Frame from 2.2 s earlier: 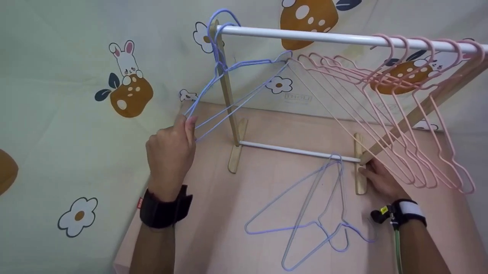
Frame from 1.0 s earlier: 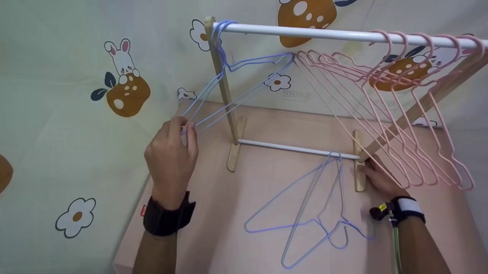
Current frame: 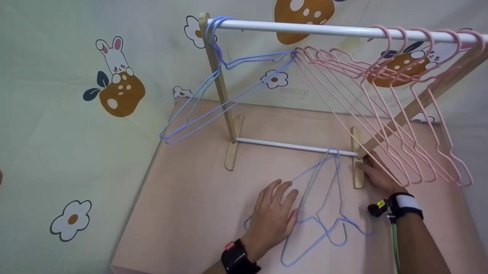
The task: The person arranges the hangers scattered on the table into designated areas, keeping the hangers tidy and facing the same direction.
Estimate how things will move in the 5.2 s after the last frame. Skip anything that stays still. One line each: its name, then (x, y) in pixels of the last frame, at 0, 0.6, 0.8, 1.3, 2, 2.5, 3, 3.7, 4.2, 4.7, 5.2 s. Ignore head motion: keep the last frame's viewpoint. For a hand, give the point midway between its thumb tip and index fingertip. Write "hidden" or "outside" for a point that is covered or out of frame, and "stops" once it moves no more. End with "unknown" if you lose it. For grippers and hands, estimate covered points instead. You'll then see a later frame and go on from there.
blue wire hanger: (320, 211) (320, 211) (320, 211) (313, 206) (303, 184) (288, 166) (275, 150) (255, 110) (248, 87) (241, 81) (237, 86)
left hand: (293, 202) (312, 233) (312, 235) (298, 224) (277, 211) (265, 199) (251, 186) (221, 156) (214, 133) (209, 127) (206, 126)

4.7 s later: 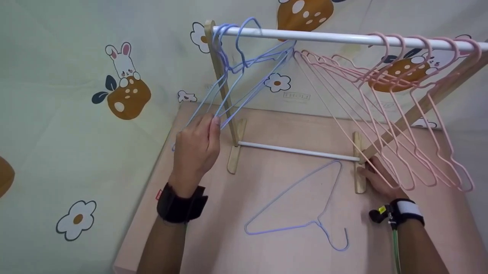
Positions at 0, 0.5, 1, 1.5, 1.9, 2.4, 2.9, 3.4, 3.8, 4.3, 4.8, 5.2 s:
blue wire hanger: (303, 205) (303, 205) (303, 205) (303, 205) (303, 205) (303, 204) (301, 204) (300, 201) (294, 199) (285, 181) (274, 153) (264, 132)
left hand: (213, 129) (210, 129) (201, 123) (228, 153) (287, 207) (283, 221) (277, 219) (272, 214) (265, 209) (249, 196) (233, 167) (217, 147)

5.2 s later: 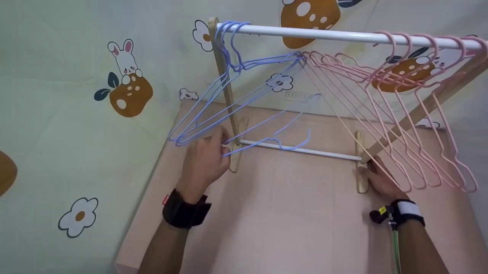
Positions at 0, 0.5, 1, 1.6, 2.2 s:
blue wire hanger: (268, 131) (258, 94) (259, 87) (257, 91) (260, 94)
left hand: (220, 146) (213, 123) (220, 117) (224, 121) (229, 121)

